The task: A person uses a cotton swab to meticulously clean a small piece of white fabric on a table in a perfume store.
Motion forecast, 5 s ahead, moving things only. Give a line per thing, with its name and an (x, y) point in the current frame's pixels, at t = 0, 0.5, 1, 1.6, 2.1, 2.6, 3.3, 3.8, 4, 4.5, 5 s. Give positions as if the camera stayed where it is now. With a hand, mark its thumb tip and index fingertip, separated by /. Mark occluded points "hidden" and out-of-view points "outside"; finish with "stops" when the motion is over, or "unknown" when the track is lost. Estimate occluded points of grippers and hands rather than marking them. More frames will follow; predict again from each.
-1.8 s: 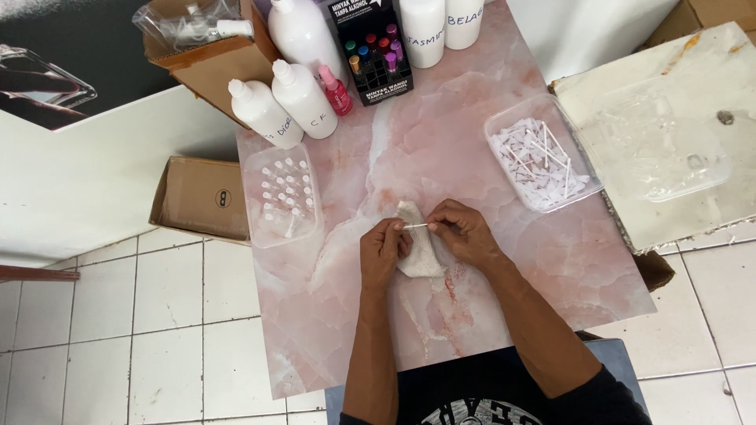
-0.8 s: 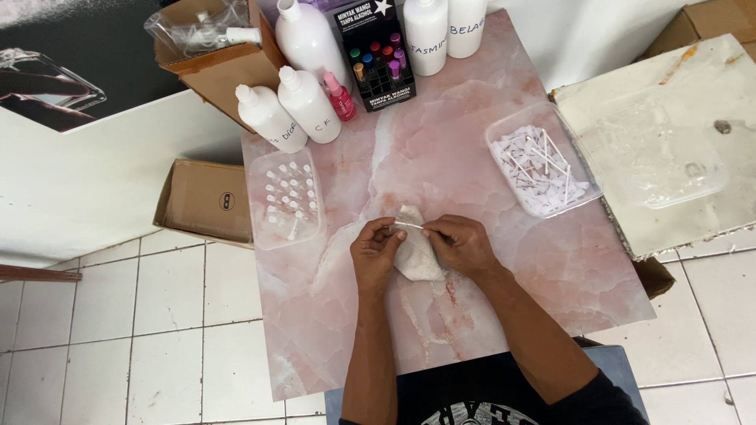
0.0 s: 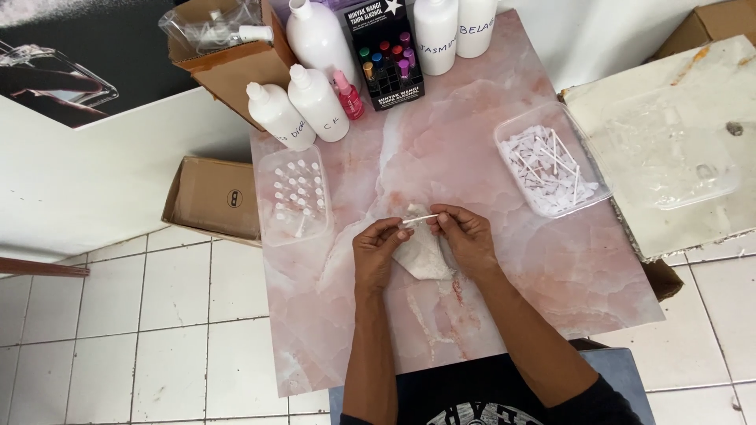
white cotton swab: (424, 217) (418, 223) (413, 232) (412, 230) (416, 227) (422, 228) (424, 225) (425, 229) (422, 229) (423, 227) (428, 227)
right hand: (440, 215)/(434, 208) (433, 221)/(427, 216) (427, 230)/(421, 231) (424, 234)/(416, 234) (428, 229)/(424, 231) (430, 227)/(426, 228) stops

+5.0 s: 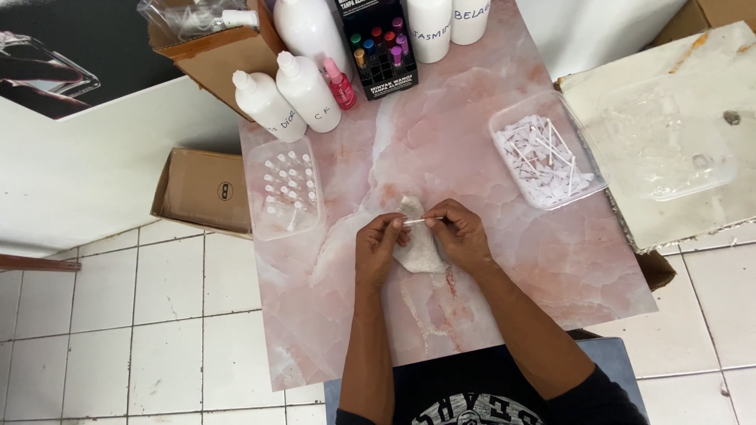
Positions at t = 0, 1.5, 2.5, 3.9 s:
left hand: (398, 220)/(404, 217) (402, 226)/(395, 213) (416, 230)/(406, 213) (403, 225)/(394, 214)

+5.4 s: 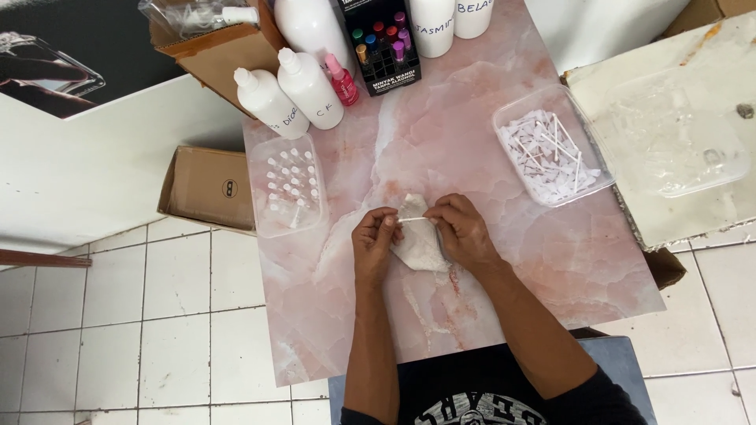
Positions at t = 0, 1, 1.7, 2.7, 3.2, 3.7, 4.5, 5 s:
white cotton swab: (417, 218) (417, 217) (418, 219) (427, 217) (443, 195) stops
small clear glass vial: (396, 221) (401, 220) (399, 220) (413, 223) (391, 220) (393, 221) (396, 217) (388, 216)
white cloth: (418, 243) (418, 243) (418, 243) (418, 243) (418, 243) (414, 242) (413, 246) (412, 259)
left hand: (391, 216)/(395, 212) (392, 212)/(397, 201) (405, 224)/(401, 216) (425, 224)/(424, 209) (403, 219)/(396, 210) (406, 219)/(398, 211) (402, 217)/(395, 207) (395, 216)/(388, 205)
right hand: (433, 213)/(424, 217) (431, 213)/(425, 215) (431, 213)/(426, 219) (434, 212)/(429, 214) (455, 196)/(451, 193) (418, 216)/(421, 200) (415, 236)/(416, 203) (420, 243)/(427, 239)

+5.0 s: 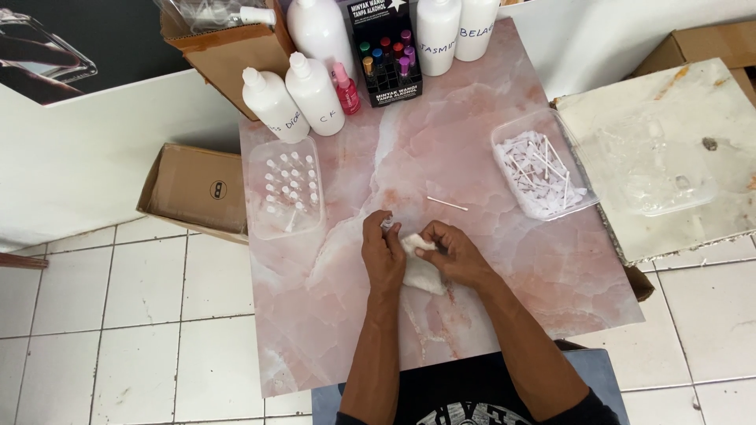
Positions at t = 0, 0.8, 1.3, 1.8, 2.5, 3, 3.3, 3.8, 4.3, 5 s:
white cloth: (421, 263) (438, 260) (397, 231) (416, 226) (405, 245) (413, 236) stops
left hand: (394, 224)/(388, 213) (395, 222)/(387, 212) (405, 233)/(386, 211) (391, 226)/(382, 211) (398, 226)/(400, 220) (402, 228)/(401, 219) stops
right hand: (419, 251)/(425, 248) (440, 261)/(440, 257) (398, 224)/(395, 215) (427, 208)/(427, 203) (405, 232)/(402, 217) (415, 229)/(406, 212) (411, 234)/(405, 217) (418, 229)/(409, 222) (416, 229)/(409, 216) (415, 232)/(401, 212)

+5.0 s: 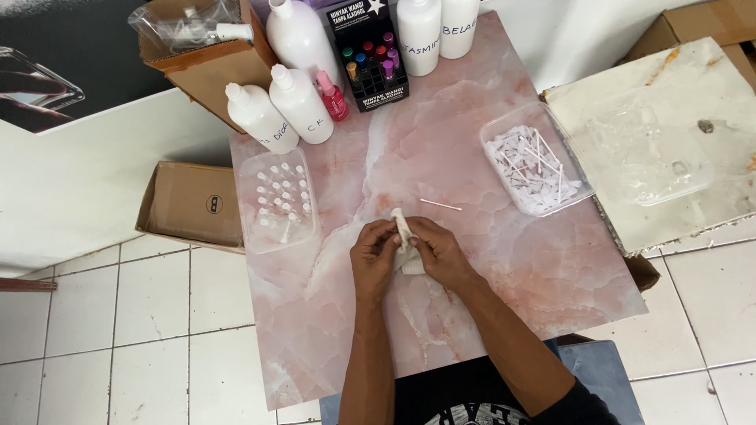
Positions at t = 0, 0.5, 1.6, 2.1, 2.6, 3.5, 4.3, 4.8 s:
small clear glass vial: (395, 231) (394, 230) (383, 228) (381, 227) (387, 215) (394, 207) stops
white cloth: (406, 244) (410, 256) (425, 262) (412, 259) (414, 229) (416, 244) stops
left hand: (399, 235)/(396, 223) (403, 234)/(395, 221) (395, 231)/(385, 220) (391, 230)/(381, 219) (397, 218)/(389, 205) (401, 210)/(393, 197) stops
right hand: (409, 236)/(394, 217) (411, 236)/(401, 225) (451, 210)/(450, 205) (417, 253)/(408, 249) (419, 217)/(411, 218) (411, 234)/(411, 235) stops

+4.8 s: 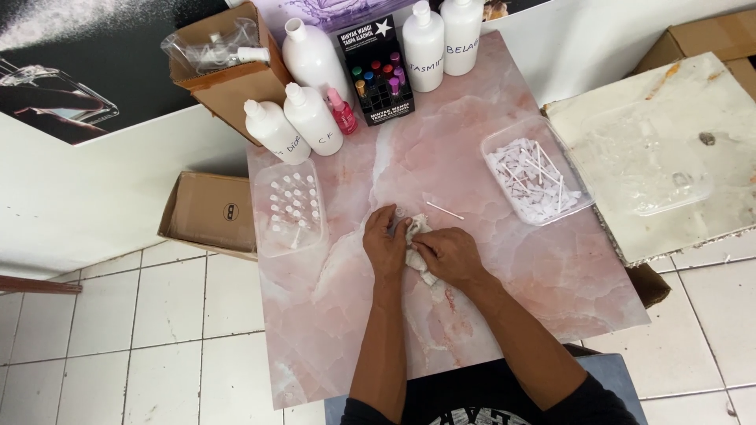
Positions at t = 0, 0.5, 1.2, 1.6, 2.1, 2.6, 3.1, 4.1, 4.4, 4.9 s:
small clear glass vial: (398, 214) (394, 221) (481, 215) hidden hidden hidden hidden (437, 221) (400, 217) (376, 202)
white cloth: (418, 250) (423, 253) (433, 259) stops
small white vial cap: hidden hidden hidden hidden hidden hidden hidden (442, 216) (402, 208) (375, 194)
left hand: (409, 219)/(395, 206) (410, 226)/(386, 208) (481, 219)/(481, 213) (529, 202)/(524, 191) (515, 200)/(515, 193) (517, 190)/(520, 184) (521, 187)/(524, 174) (440, 228)/(439, 217) (406, 218)/(401, 213) (379, 202)/(378, 197)
right hand: (417, 244)/(413, 242) (417, 238)/(415, 239) (498, 213)/(491, 205) (529, 202)/(526, 193) (539, 195)/(531, 199) (529, 207)/(525, 193) (541, 187)/(532, 181) (439, 216)/(442, 196) (405, 208)/(398, 201) (418, 209)/(410, 204)

